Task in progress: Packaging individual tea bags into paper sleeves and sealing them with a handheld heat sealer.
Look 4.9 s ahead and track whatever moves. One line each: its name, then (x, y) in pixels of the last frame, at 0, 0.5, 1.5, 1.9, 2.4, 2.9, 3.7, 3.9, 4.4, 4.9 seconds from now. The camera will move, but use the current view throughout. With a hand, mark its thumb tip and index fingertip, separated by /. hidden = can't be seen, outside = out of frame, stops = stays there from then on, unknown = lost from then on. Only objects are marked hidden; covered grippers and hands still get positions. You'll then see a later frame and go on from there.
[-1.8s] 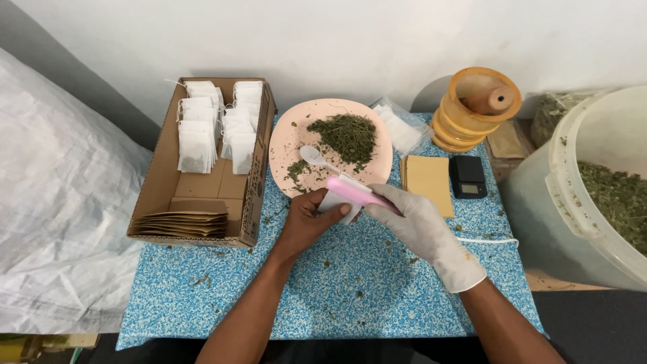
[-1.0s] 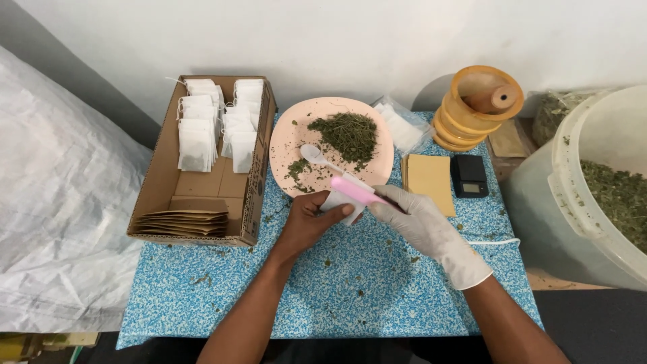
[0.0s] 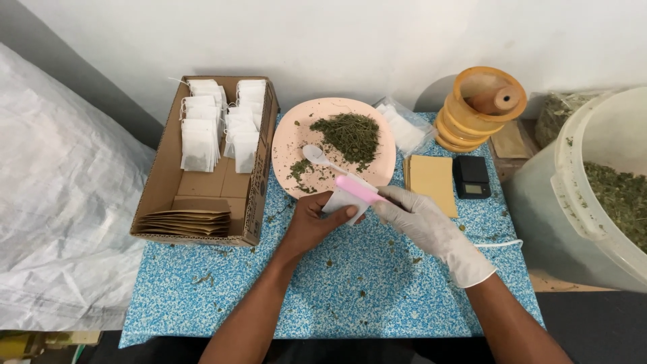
pink handheld heat sealer: (369, 196) (369, 196) (369, 196) (369, 196) (368, 198) (369, 200) (367, 204) (368, 204) (374, 200) (393, 207)
white tea bag: (349, 200) (350, 201) (351, 200) (351, 201) (348, 203) (347, 205) (345, 209) (345, 209) (339, 202) (321, 187)
left hand: (358, 212)/(362, 204) (358, 213)/(363, 207) (352, 207)/(354, 204) (349, 203)/(352, 206) (354, 203)/(355, 207) (357, 203)/(360, 204) (354, 204)/(358, 200) (353, 207)/(357, 200) (349, 201)/(352, 192) (328, 184)/(329, 179)
right hand: (375, 203)/(368, 196) (376, 203)/(370, 195) (377, 204)/(369, 193) (375, 204)/(368, 195) (374, 209)/(372, 195) (372, 213)/(373, 187) (371, 216)/(371, 189) (370, 218)/(370, 188) (373, 216)/(374, 186) (390, 228)/(393, 194)

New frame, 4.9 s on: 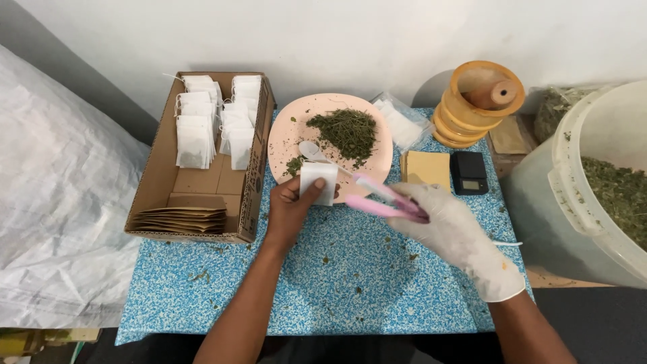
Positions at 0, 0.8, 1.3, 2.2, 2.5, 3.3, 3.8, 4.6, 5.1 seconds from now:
pink handheld heat sealer: (389, 203) (374, 236) (378, 242) stops
white tea bag: (318, 184) (315, 182) (316, 183) (321, 190) (321, 193) (348, 219) (353, 222) (351, 223) (343, 221)
brown paper sleeve: (428, 173) (428, 173) (428, 173) (430, 171) (427, 173) (374, 213) (355, 232) (353, 238) (349, 239)
left hand: (325, 180)/(327, 176) (318, 179)/(321, 175) (323, 180)/(326, 173) (325, 190)/(327, 183) (326, 196)/(329, 186) (350, 221)/(356, 215) (354, 226)/(362, 217) (362, 226)/(371, 218) (352, 221)/(361, 213)
right hand: (388, 225)/(391, 191) (370, 252)/(374, 217) (434, 217)/(439, 184) (453, 185)/(454, 185) (460, 173)/(448, 168) (399, 197)/(386, 193) (377, 207)/(363, 203) (356, 216)/(341, 175) (359, 218)/(346, 213)

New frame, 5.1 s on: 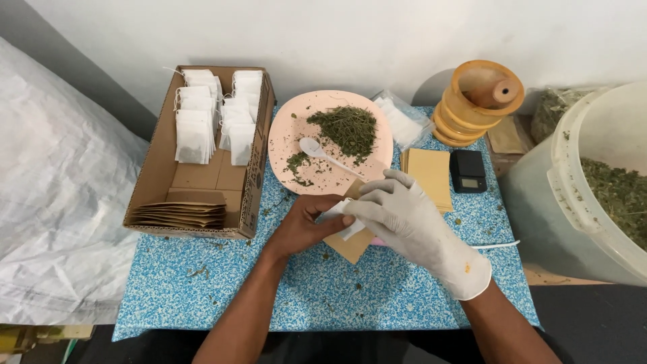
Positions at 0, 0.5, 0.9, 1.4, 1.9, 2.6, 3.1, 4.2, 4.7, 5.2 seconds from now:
white tea bag: (344, 218) (343, 216) (420, 181) (373, 234) (377, 237) (382, 240) (387, 258) (390, 253) hidden hidden
brown paper sleeve: (353, 235) (353, 235) (346, 212) (343, 223) (345, 234) (350, 242) (348, 260) (363, 234) (367, 243) (368, 245)
left hand: (353, 218)/(362, 210) (352, 218)/(361, 210) (337, 202)/(344, 200) (346, 208)/(336, 225) (357, 211)/(356, 196) (351, 215)/(354, 214) (366, 232)/(364, 231) (378, 265)/(385, 196) (382, 274)/(389, 206) (383, 274)/(391, 209)
right hand: (360, 215)/(347, 210) (363, 213)/(354, 214) (452, 177)/(432, 183) (363, 217)/(363, 209) (359, 223)/(360, 225) (359, 216)/(373, 232) (373, 229)/(370, 235) (376, 230)/(386, 236) (384, 235)/(398, 234) (390, 241)/(388, 241)

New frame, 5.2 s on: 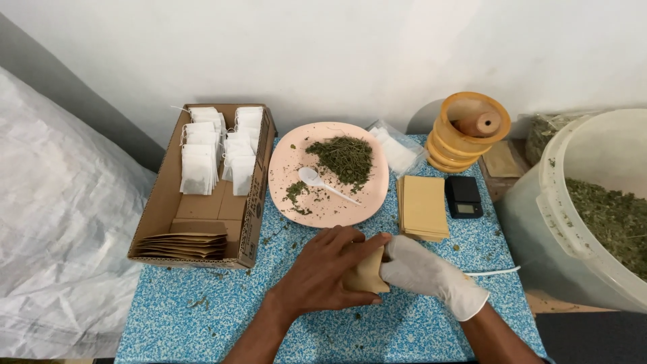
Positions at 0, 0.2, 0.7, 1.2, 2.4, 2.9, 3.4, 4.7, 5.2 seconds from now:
white tea bag: hidden hidden hidden hidden (371, 223) (365, 224) (357, 222) (352, 232) (353, 230)
brown paper sleeve: (365, 273) (364, 273) (365, 275) (363, 268) (347, 247) (344, 244) stops
left hand: (379, 303)/(385, 238) (379, 304)/(384, 237) (384, 307)/(388, 240) (382, 294)/(378, 237) (376, 277)/(350, 207) (375, 268)/(344, 202) (371, 255)/(337, 206) (363, 252)/(337, 215) (363, 249)/(336, 215)
right hand: (388, 268)/(386, 268) (385, 267)/(381, 266) (378, 262)/(370, 258) (373, 262)/(360, 255) (384, 227)/(375, 215) (379, 226)/(364, 218) (366, 230)/(361, 198) (358, 240)/(350, 237) (357, 238)/(355, 235)

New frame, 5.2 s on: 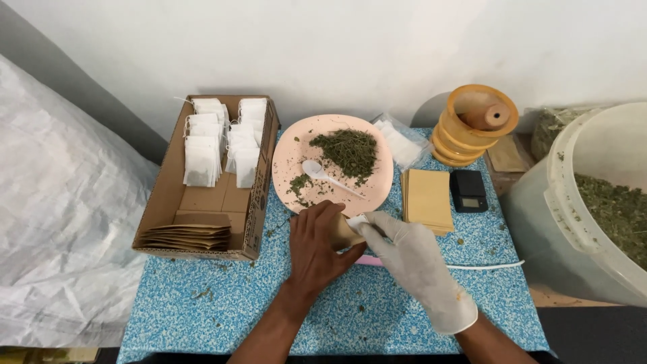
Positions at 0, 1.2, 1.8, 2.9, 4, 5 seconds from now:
brown paper sleeve: (345, 233) (342, 233) (341, 233) (342, 235) (359, 235) (355, 261)
left hand: (366, 241)/(340, 207) (361, 239)/(340, 208) (365, 240)/(341, 212) (365, 241)/(348, 220) (367, 246)/(357, 217) (367, 288)/(379, 247)
right hand: (361, 230)/(359, 227) (357, 236)/(351, 224) (355, 241)/(345, 231) (351, 244)/(339, 232) (365, 247)/(381, 263) (361, 282)/(355, 266)

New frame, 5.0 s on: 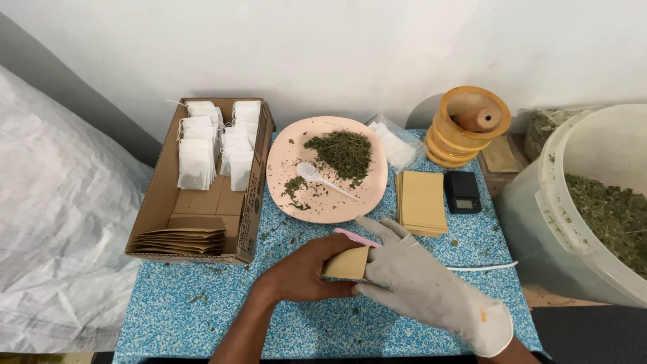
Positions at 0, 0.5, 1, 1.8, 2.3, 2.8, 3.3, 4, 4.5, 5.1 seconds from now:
brown paper sleeve: (347, 264) (348, 264) (348, 259) (341, 250) (322, 226) (335, 241) (344, 231) (346, 243) (348, 255) (346, 264)
left hand: (358, 291)/(371, 250) (360, 293)/(372, 242) (355, 284)/(369, 237) (356, 276)/(366, 254) (303, 214)/(334, 194) (331, 234)/(342, 226) (345, 232)/(350, 223) (343, 233)/(349, 236) (337, 235)/(327, 252) (340, 226)/(342, 231)
right hand: (353, 285)/(347, 269) (354, 276)/(333, 248) (351, 278)/(343, 260) (351, 261)/(365, 266) (359, 233)/(373, 194) (338, 252)/(340, 234) (344, 243)/(345, 236) (346, 245)/(346, 244) stops

